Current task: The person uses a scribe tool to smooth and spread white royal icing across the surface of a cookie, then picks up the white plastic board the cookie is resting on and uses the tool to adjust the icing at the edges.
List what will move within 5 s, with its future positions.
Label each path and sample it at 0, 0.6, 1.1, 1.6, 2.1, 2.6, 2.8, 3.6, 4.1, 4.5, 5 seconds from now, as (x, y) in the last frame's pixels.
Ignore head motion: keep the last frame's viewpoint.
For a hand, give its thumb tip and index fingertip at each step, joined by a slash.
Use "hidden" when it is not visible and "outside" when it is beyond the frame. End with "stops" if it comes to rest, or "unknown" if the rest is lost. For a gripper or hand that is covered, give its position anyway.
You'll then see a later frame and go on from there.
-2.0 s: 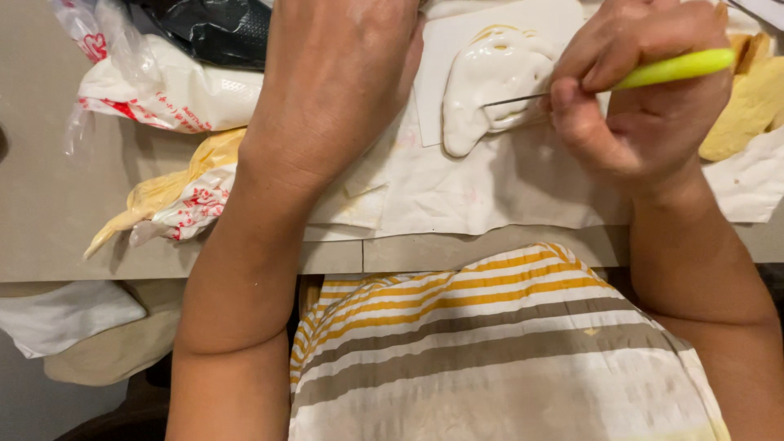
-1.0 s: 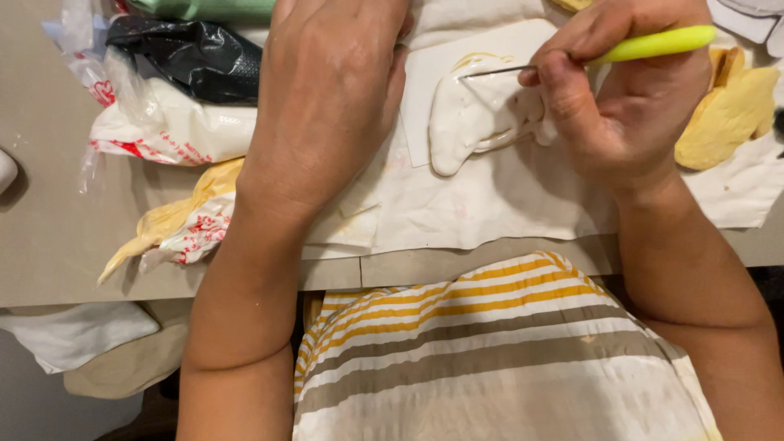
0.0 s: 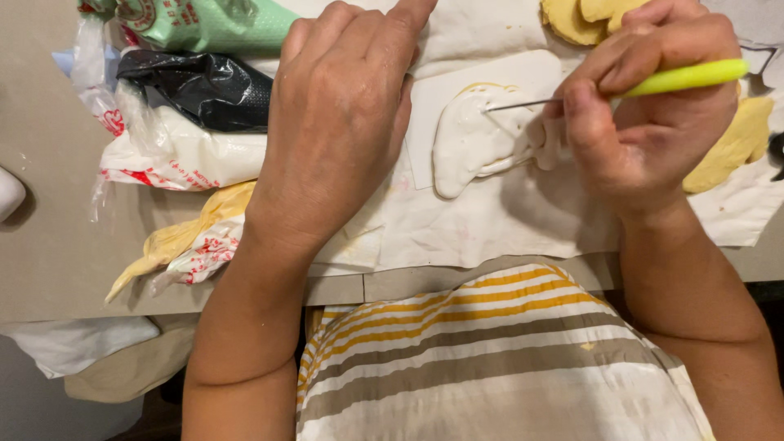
yellow-handled scribe tool: (625, 89) (623, 85) (631, 93) (606, 99) (605, 90) (634, 75) (630, 77) (640, 81) (646, 84) (653, 73) (656, 78)
left hand: (385, 79)/outside (385, 74)/outside (390, 75)/(430, 3) (397, 74)/(431, 15) (400, 76)/(431, 23) (400, 78)/(432, 16) (401, 78)/(433, 21) (396, 83)/(432, 13) (400, 82)/(438, 10) (401, 82)/(439, 13) (402, 81)/(434, 20)
right hand: (570, 91)/(623, 72) (567, 92)/(618, 76) (575, 93)/(631, 77) (562, 100)/(611, 82) (569, 87)/(620, 75) (592, 76)/(641, 63) (589, 76)/(640, 66) (592, 80)/(639, 68) (597, 85)/(634, 80) (605, 79)/(639, 76) (610, 72)/(644, 72)

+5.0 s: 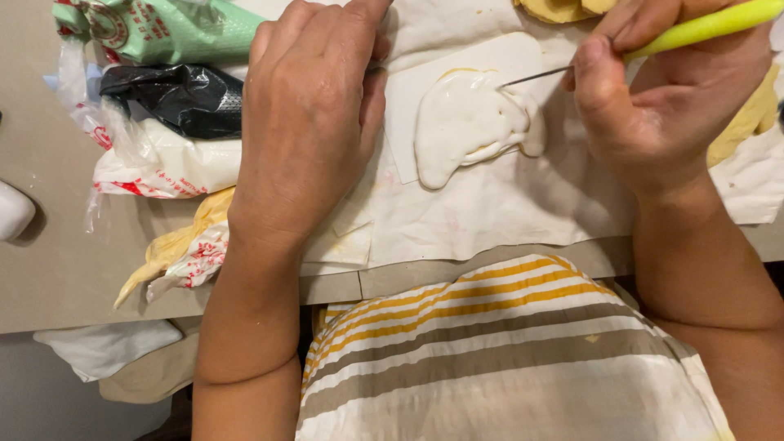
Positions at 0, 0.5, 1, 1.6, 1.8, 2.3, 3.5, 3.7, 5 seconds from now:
yellow-handled scribe tool: (644, 47) (611, 60) (647, 45) (647, 82) (601, 144) (581, 150) (593, 146) (585, 142) (589, 140)
left hand: (367, 78)/(382, 13) (367, 77)/(384, 17) (366, 77)/(382, 23) (371, 79)/(379, 45) (368, 82)/(371, 58) stops
right hand: (592, 46)/(632, 42) (578, 68)/(620, 47) (596, 51)/(639, 43) (599, 88)/(640, 69) (548, 143)/(588, 138) (530, 150)/(571, 154) (538, 151)/(581, 153) (536, 147)/(575, 142) (546, 140)/(583, 138)

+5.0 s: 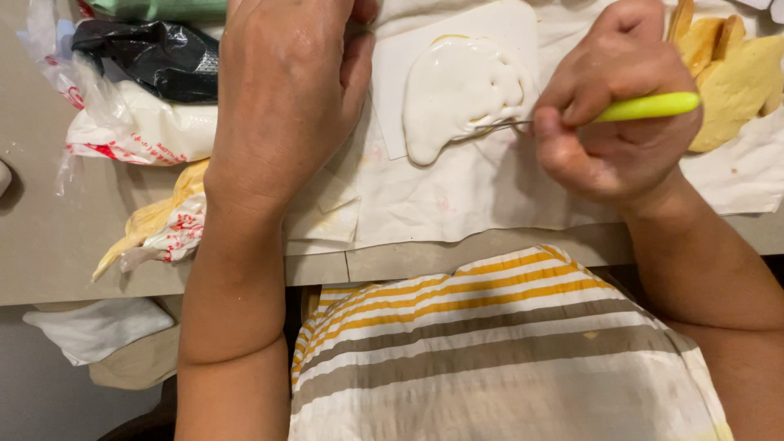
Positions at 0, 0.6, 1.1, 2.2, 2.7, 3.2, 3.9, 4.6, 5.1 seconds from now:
yellow-handled scribe tool: (590, 114) (595, 102) (586, 122) (552, 106) (569, 104) (593, 100) (593, 107) (605, 100) (629, 88)
right hand: (546, 115)/(584, 111) (550, 108)/(592, 89) (525, 119)/(571, 117) (510, 108)/(540, 108) (520, 102)/(559, 86) (532, 101)/(575, 92) (534, 110)/(572, 96) (553, 104)/(594, 97) (565, 92)/(614, 81)

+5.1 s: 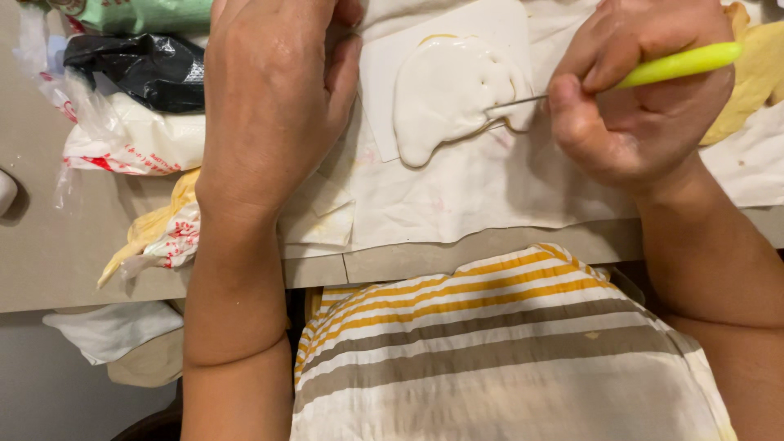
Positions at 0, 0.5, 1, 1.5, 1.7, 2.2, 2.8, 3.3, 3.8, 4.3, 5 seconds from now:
yellow-handled scribe tool: (619, 80) (613, 82) (626, 80) (642, 65) (639, 64) (630, 59) (623, 49) (631, 47) (650, 43) (634, 74) (645, 61)
right hand: (554, 86)/(603, 72) (558, 90)/(603, 81) (567, 84)/(614, 73) (578, 79)/(628, 65) (575, 79)/(623, 63) (580, 61)/(624, 48) (568, 57)/(613, 45) (582, 60)/(622, 54) (593, 49)/(635, 57) (576, 75)/(627, 54) (584, 70)/(628, 60)

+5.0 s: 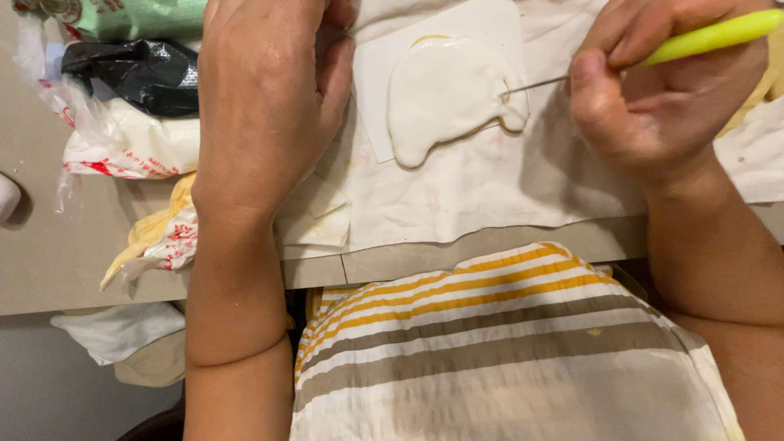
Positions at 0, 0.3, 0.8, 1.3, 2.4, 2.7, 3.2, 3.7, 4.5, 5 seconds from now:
right hand: (584, 66)/(629, 56) (585, 64)/(633, 59) (596, 57)/(637, 58) (597, 61)/(638, 60) (591, 57)/(632, 62) (595, 51)/(635, 56) (593, 53)/(637, 58) (586, 70)/(629, 69) (594, 55)/(632, 64) (598, 52)/(639, 52)

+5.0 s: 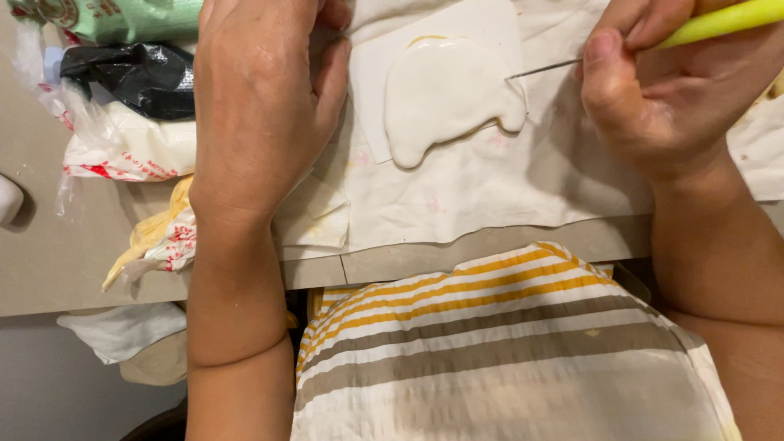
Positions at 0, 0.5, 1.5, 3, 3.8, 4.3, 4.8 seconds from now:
yellow-handled scribe tool: (658, 42) (655, 59) (661, 32) (642, 37) (639, 36) (645, 40) (657, 46)
right hand: (598, 49)/(641, 48) (594, 56)/(643, 44) (601, 38)/(642, 44) (588, 45)/(647, 23) (581, 44)/(642, 24) (587, 47)/(651, 23) (596, 42)/(656, 24)

